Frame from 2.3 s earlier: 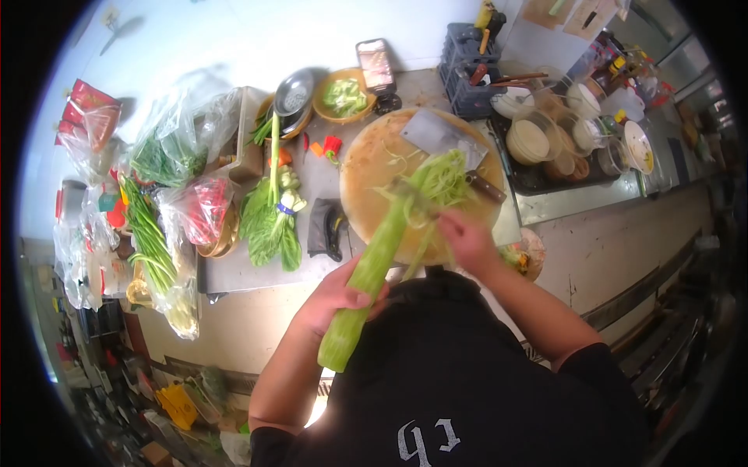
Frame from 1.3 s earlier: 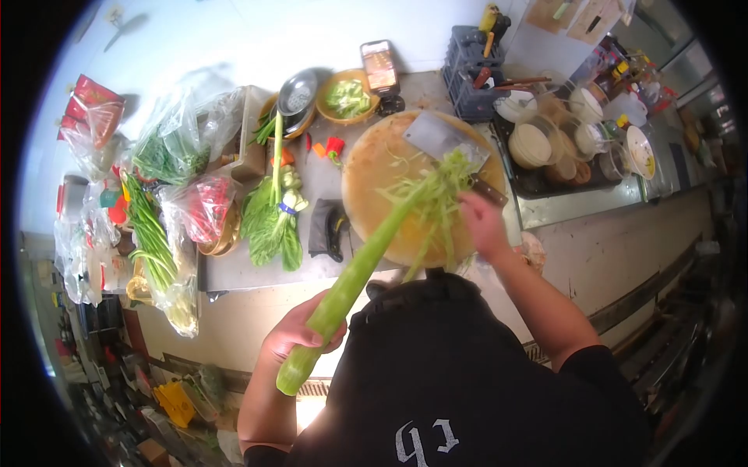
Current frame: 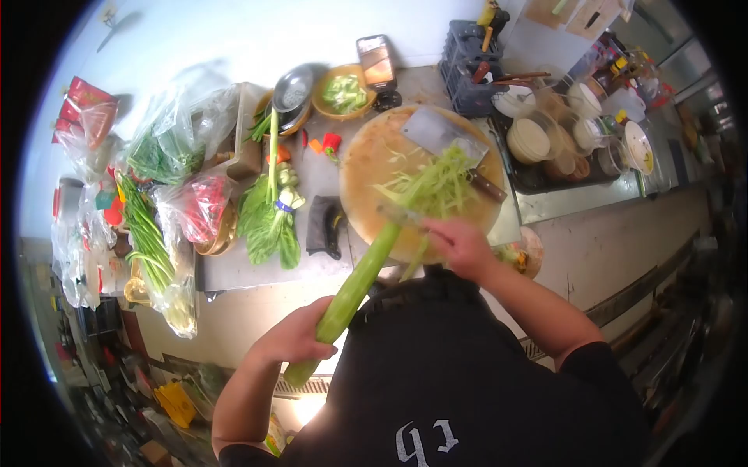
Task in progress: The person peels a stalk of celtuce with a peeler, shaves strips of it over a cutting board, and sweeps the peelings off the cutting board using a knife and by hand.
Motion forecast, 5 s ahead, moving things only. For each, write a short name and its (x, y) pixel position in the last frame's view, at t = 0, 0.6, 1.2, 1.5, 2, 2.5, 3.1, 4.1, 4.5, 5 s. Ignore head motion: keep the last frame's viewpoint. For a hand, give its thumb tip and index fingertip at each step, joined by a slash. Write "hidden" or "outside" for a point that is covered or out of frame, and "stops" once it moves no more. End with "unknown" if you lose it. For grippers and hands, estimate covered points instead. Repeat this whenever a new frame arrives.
long green celtuce stalk: (354, 292) (357, 284) (359, 271) (371, 269) (372, 278) (359, 259) (348, 258) (352, 260) (349, 257) (339, 261)
metal peeler: (404, 217) (403, 216) (420, 196) (451, 174) (453, 158) (437, 180) (461, 192) (503, 150) stops
pile of celtuce peelings: (432, 187) (432, 187) (432, 187) (432, 187) (432, 187) (432, 187) (432, 187) (432, 187) (432, 187) (414, 190)
left hand: (335, 354)/(344, 306) (325, 340)/(323, 305) (311, 329)/(312, 303) (312, 324)/(315, 301) (327, 333)/(320, 314) (327, 317)/(312, 293) (312, 315)/(304, 294) (331, 327)/(314, 308) (334, 325)/(316, 307) (325, 327)/(308, 309)
right hand: (439, 232)/(433, 215) (436, 234)/(429, 218) (439, 221)/(435, 207) (453, 195)/(448, 201) (446, 203)/(445, 199) (455, 207)/(456, 191) (470, 216)/(469, 200) (516, 170)/(522, 166) (452, 177)/(461, 145) (432, 227)/(399, 181)

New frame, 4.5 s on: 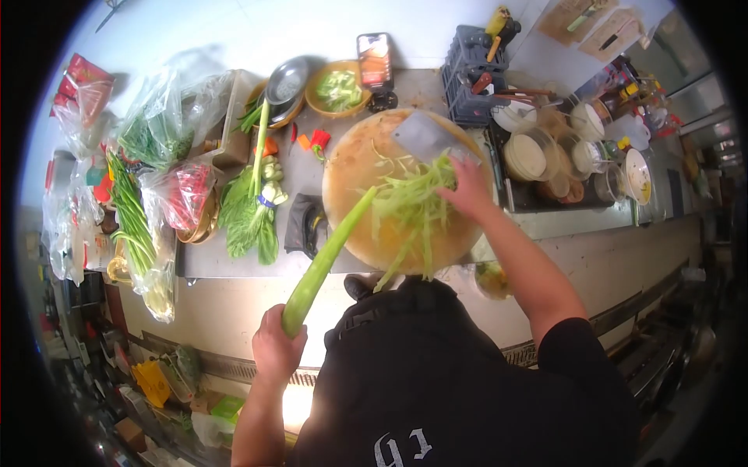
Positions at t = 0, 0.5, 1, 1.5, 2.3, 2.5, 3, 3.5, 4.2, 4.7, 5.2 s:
long green celtuce stalk: (323, 263) (312, 266) (308, 264) (305, 265) (344, 238) (348, 241) (326, 242) (317, 245) (312, 243) (300, 246) (292, 239)
cleaver with wooden handle: (439, 145) (439, 145) (439, 145) (439, 145) (439, 145) (439, 145) (439, 145) (439, 145) (439, 150) (441, 186) (388, 229)
pile of celtuce peelings: (414, 196) (392, 209) (392, 214) (401, 215) (550, 266) (538, 270) (498, 273) stops
left hand: (302, 329)/(285, 310) (293, 330)/(278, 312) (291, 328)/(273, 309) (288, 328)/(271, 310) (313, 302)/(300, 278) (315, 302)/(303, 276) (306, 308)/(289, 285) (297, 311)/(281, 291) (294, 308)/(278, 290) (286, 311)/(268, 292) (277, 303)/(259, 283)
right hand: (438, 189)/(452, 157) (413, 238)/(384, 188) (421, 236)/(394, 203) (420, 208)/(415, 196) (557, 270)/(561, 259) (542, 272)/(549, 264) (444, 254)/(448, 236) (436, 241)/(430, 238) (471, 207)/(468, 181) (490, 218)/(471, 202) (430, 284)/(426, 269)

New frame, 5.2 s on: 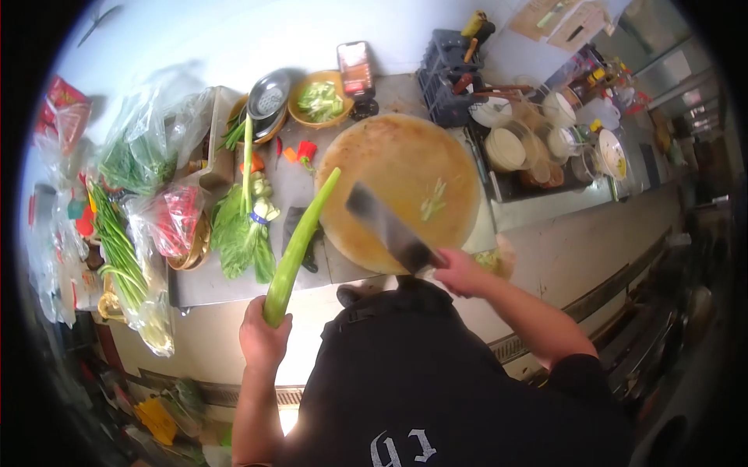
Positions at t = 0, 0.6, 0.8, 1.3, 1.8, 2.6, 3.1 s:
long green celtuce stalk: (296, 251) (326, 234) (336, 229) (333, 224) (356, 221) (333, 234) (304, 277)
cleaver with wooden handle: (392, 230) (493, 233) (514, 261) (499, 251) (495, 230) (473, 215) (449, 178)
left hand: (288, 319)/(267, 300) (298, 299)/(283, 277) (305, 293)/(292, 271) (310, 293)/(295, 272) (328, 288)/(313, 264) (330, 288)/(322, 264) (308, 315)/(317, 295)
right hand: (438, 278)/(430, 265) (478, 285)/(486, 273) (494, 317)/(509, 302) (489, 327)/(499, 312) (484, 287)/(488, 274) (469, 273)/(480, 251) (421, 241)/(415, 207)

